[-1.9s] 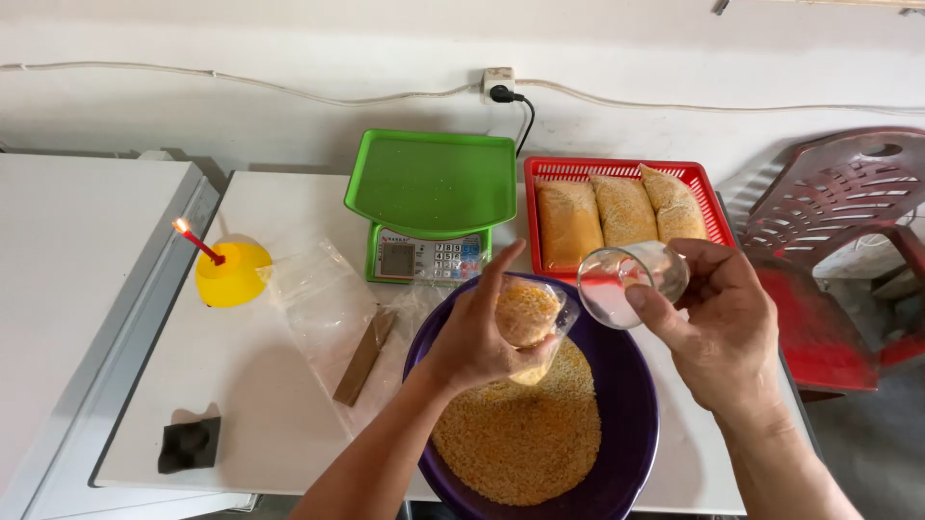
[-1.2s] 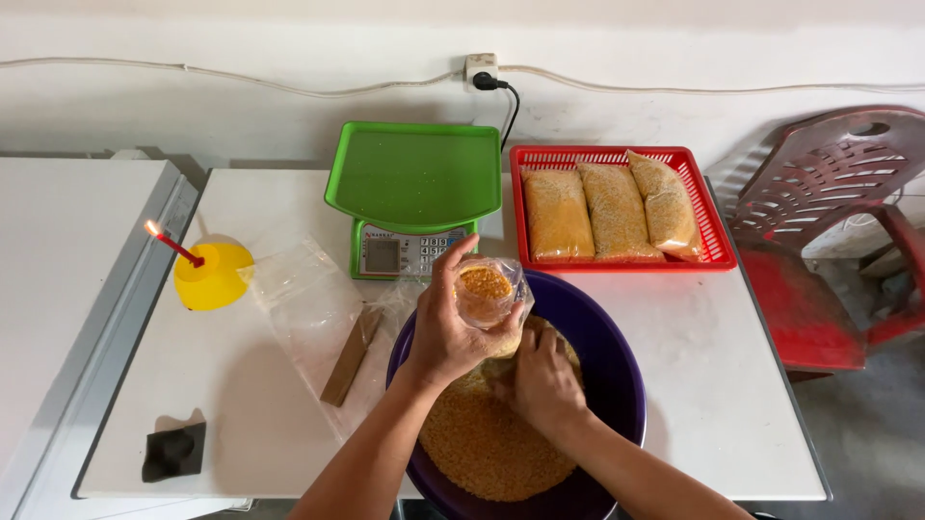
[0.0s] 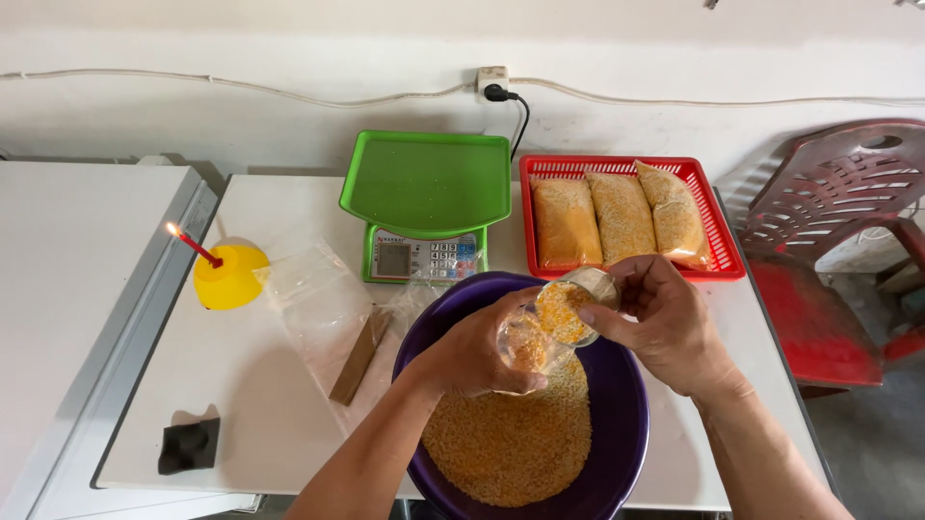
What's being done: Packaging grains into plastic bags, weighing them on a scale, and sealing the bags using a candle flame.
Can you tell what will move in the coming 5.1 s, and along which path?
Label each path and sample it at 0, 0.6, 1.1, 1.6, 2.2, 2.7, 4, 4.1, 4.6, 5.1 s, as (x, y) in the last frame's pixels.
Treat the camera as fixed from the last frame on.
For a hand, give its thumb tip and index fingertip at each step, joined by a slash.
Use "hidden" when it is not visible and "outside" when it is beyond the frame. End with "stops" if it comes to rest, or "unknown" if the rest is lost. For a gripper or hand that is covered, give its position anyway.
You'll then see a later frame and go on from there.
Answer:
clear drinking glass: (577, 303) (556, 302) (552, 291) (601, 271) (536, 352) (516, 427) (548, 293) (547, 290) (580, 280) (556, 411)
open plastic bag of grain: (520, 361) (517, 362) (526, 352) (525, 337) (495, 316) (497, 319) (517, 356) (516, 359) (530, 348) (517, 338)
clear plastic funnel: (526, 341) (520, 336) (529, 318) (519, 308) (487, 284) (488, 287) (517, 330) (516, 330) (519, 322) (503, 306)
left hand: (540, 385)/(539, 289) (541, 377)/(541, 284) (554, 362)/(546, 263) (546, 342)/(527, 266) (520, 308)/(490, 247) (519, 311)/(490, 246) (539, 369)/(543, 303) (534, 367)/(541, 293) (539, 368)/(534, 288) (525, 347)/(513, 271)
right hand: (591, 309)/(607, 276) (550, 336)/(591, 271) (547, 342)/(578, 283) (581, 320)/(657, 258) (544, 401)/(542, 354) (524, 426)/(523, 397) (546, 329)/(581, 259) (544, 332)/(577, 262) (598, 288)/(622, 258) (550, 408)/(562, 384)

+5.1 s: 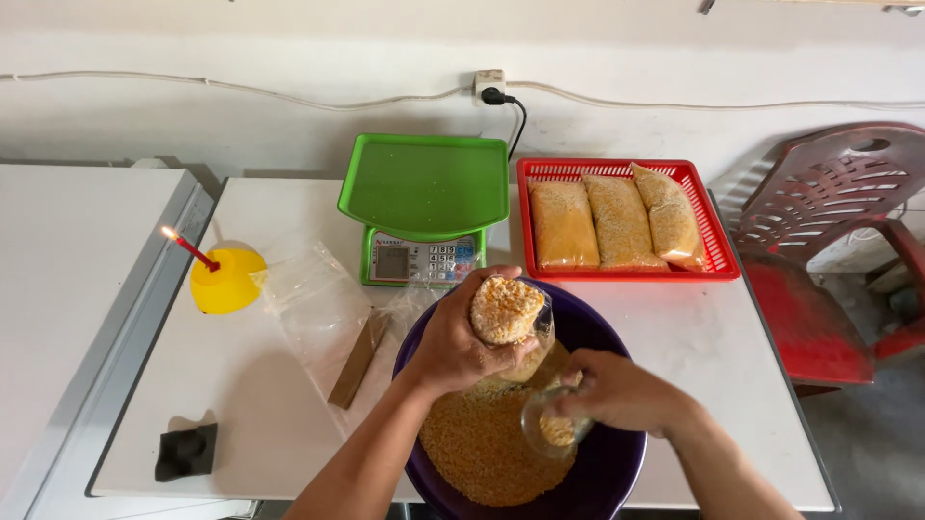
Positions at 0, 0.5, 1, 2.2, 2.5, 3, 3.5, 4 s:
clear drinking glass: (559, 415) (540, 429) stops
clear plastic funnel: (506, 309) (516, 306) (513, 300) (519, 299) (517, 300) (520, 292) (530, 281) (533, 278)
left hand: (529, 350)/(516, 275) (542, 343)/(517, 264) (542, 345)/(514, 262) (536, 381)/(510, 288) (527, 375)/(495, 287) (526, 377)/(498, 289) (524, 377)/(503, 301) (526, 375)/(505, 298)
right hand: (553, 412)/(565, 387) (571, 319)/(573, 275) (552, 321)/(536, 300) (550, 324)/(537, 304) (556, 330)/(540, 315) (564, 321)/(547, 304) (579, 315)/(564, 299) (583, 318)/(569, 304)

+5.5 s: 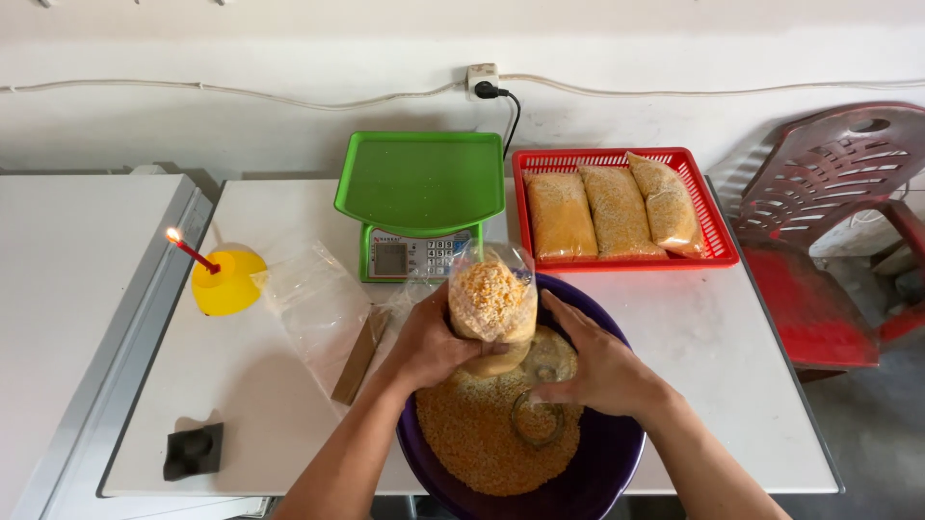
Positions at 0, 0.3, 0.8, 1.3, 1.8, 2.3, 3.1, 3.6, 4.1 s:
open plastic bag of grain: (493, 309) (544, 301) (541, 304) (534, 296) (533, 287) (539, 292) (522, 317) (527, 327) (536, 332)
clear plastic funnel: (548, 361) (583, 393) stops
left hand: (505, 349)/(490, 286) (529, 398)/(519, 283) (513, 373)/(521, 317) (542, 357)/(525, 284) (546, 347)/(518, 257) (560, 380)/(528, 255) (518, 286)/(495, 285) (516, 285)/(510, 298) (506, 327)/(480, 348)
right hand: (533, 384)/(551, 295) (533, 376)/(528, 325) (532, 393)/(533, 320) (521, 401)/(531, 293) (527, 388)/(529, 318) (533, 376)/(524, 331) (510, 372)/(524, 305) (522, 300)/(558, 267) (553, 293)/(572, 305)

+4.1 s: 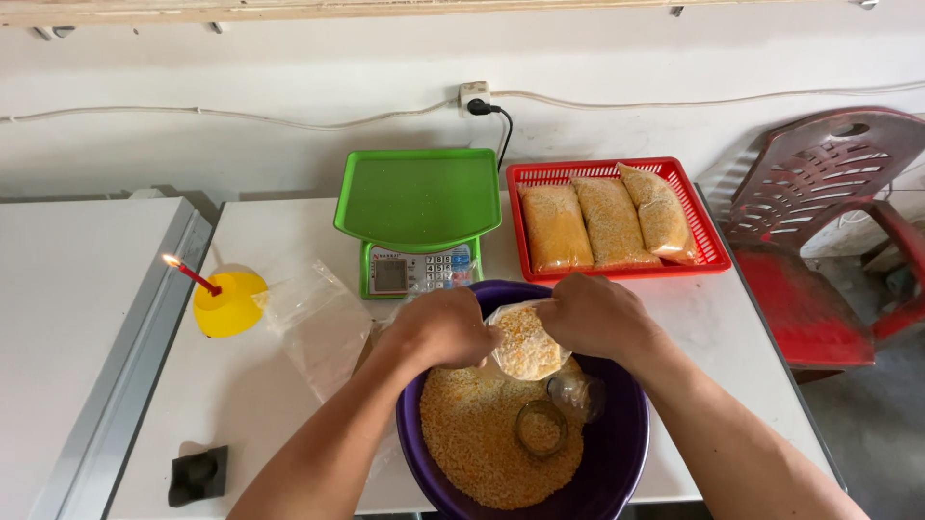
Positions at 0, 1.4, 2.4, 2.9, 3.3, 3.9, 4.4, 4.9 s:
open plastic bag of grain: (528, 341) (518, 315) (473, 280) (565, 292) (555, 291) (560, 290) (525, 285) (546, 286)
left hand: (497, 337)/(472, 359) (434, 301)/(431, 325) (494, 345)/(479, 288) (526, 394)/(521, 319) (528, 395)/(526, 317) (514, 376)/(507, 320) (537, 354)/(515, 274) (548, 357)/(523, 284)
right hand: (543, 302)/(562, 313) (546, 277)/(554, 307) (526, 404)/(520, 331) (543, 375)/(537, 322) (541, 374)/(535, 318) (539, 388)/(529, 336) (531, 384)/(526, 344) (534, 381)/(526, 320)

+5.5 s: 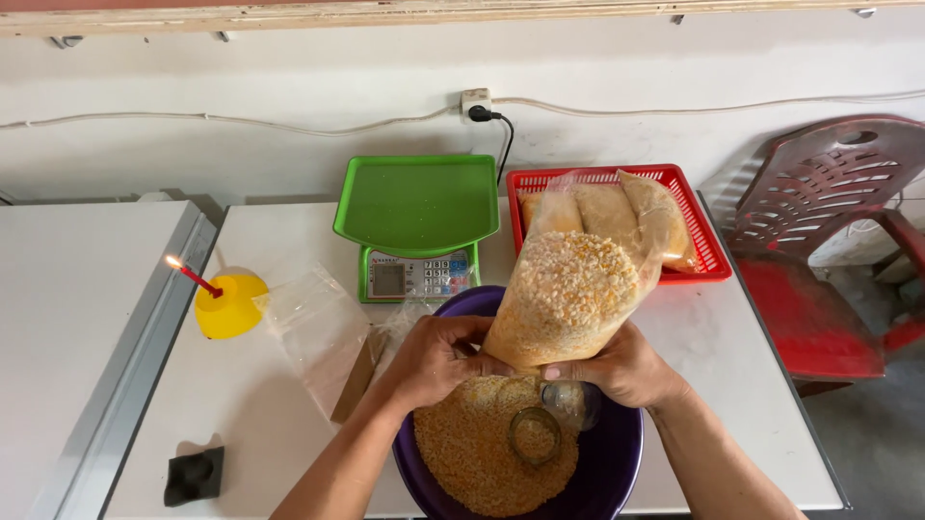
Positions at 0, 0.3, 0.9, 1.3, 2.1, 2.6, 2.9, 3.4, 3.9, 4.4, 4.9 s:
open plastic bag of grain: (569, 289) (569, 289) (602, 272) (625, 272) (561, 275) (556, 284) (534, 287) (519, 295) (534, 300) (539, 283) (542, 260)
left hand: (509, 372)/(511, 328) (502, 380)/(507, 315) (509, 361)/(505, 305) (519, 356)/(509, 316) (527, 374)/(526, 338) (528, 397)/(526, 298) (530, 369)/(523, 309) (539, 351)/(506, 251) (538, 335)/(507, 269) (544, 368)/(531, 298) (568, 342)/(519, 236)
right hand: (548, 373)/(543, 313) (547, 370)/(542, 313) (571, 350)/(561, 304) (588, 344)/(577, 293) (555, 355)/(543, 314) (551, 352)/(543, 325) (542, 393)/(535, 311) (520, 390)/(505, 339) (539, 372)/(540, 285) (607, 311)/(579, 236) (613, 306)/(536, 280)

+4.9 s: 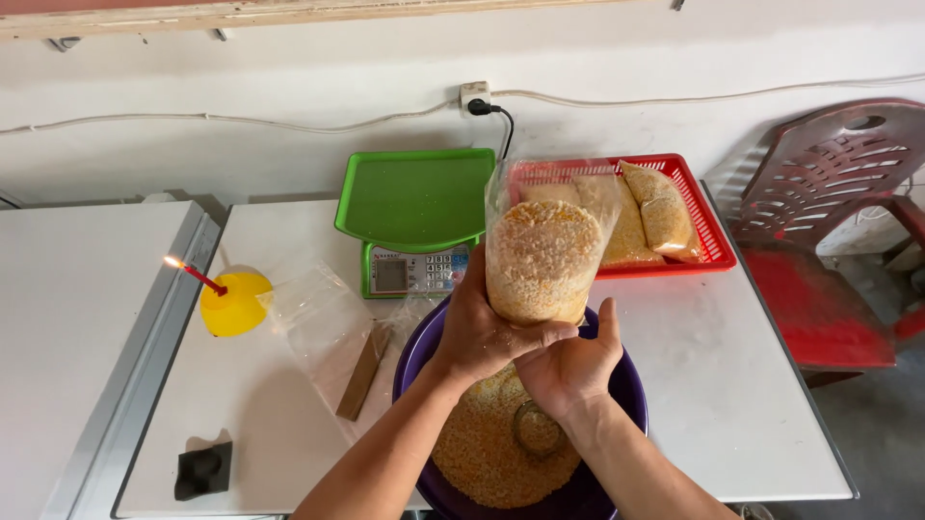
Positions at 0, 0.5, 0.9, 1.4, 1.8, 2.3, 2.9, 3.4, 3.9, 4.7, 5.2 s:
clear drinking glass: (538, 430) (538, 430) (538, 430) (538, 430) (538, 430) (538, 430) (538, 430) (538, 430) (529, 432) (513, 357) (484, 394)
open plastic bag of grain: (543, 253) (486, 186) (430, 146) (421, 145) (416, 141) (415, 141) (424, 146) (448, 207) (476, 278) (458, 279) (473, 281)
left hand: (571, 335)/(520, 228) (489, 263)/(477, 182) (433, 196)/(420, 142) (418, 188)/(406, 141) (415, 177)/(404, 135) (416, 184)/(402, 135) (427, 185)/(412, 137) (458, 256)/(452, 205) (494, 332)/(475, 265) (485, 321)/(449, 276) (496, 321)/(462, 278)
right hand: (616, 298)/(538, 273) (484, 301)/(492, 213) (431, 219)/(446, 178) (421, 198)/(431, 161) (416, 196)/(432, 152) (413, 193)/(432, 152) (423, 199)/(432, 164) (539, 265)/(534, 252) (512, 441)/(526, 410) (507, 381)/(529, 335) (495, 387)/(515, 359)

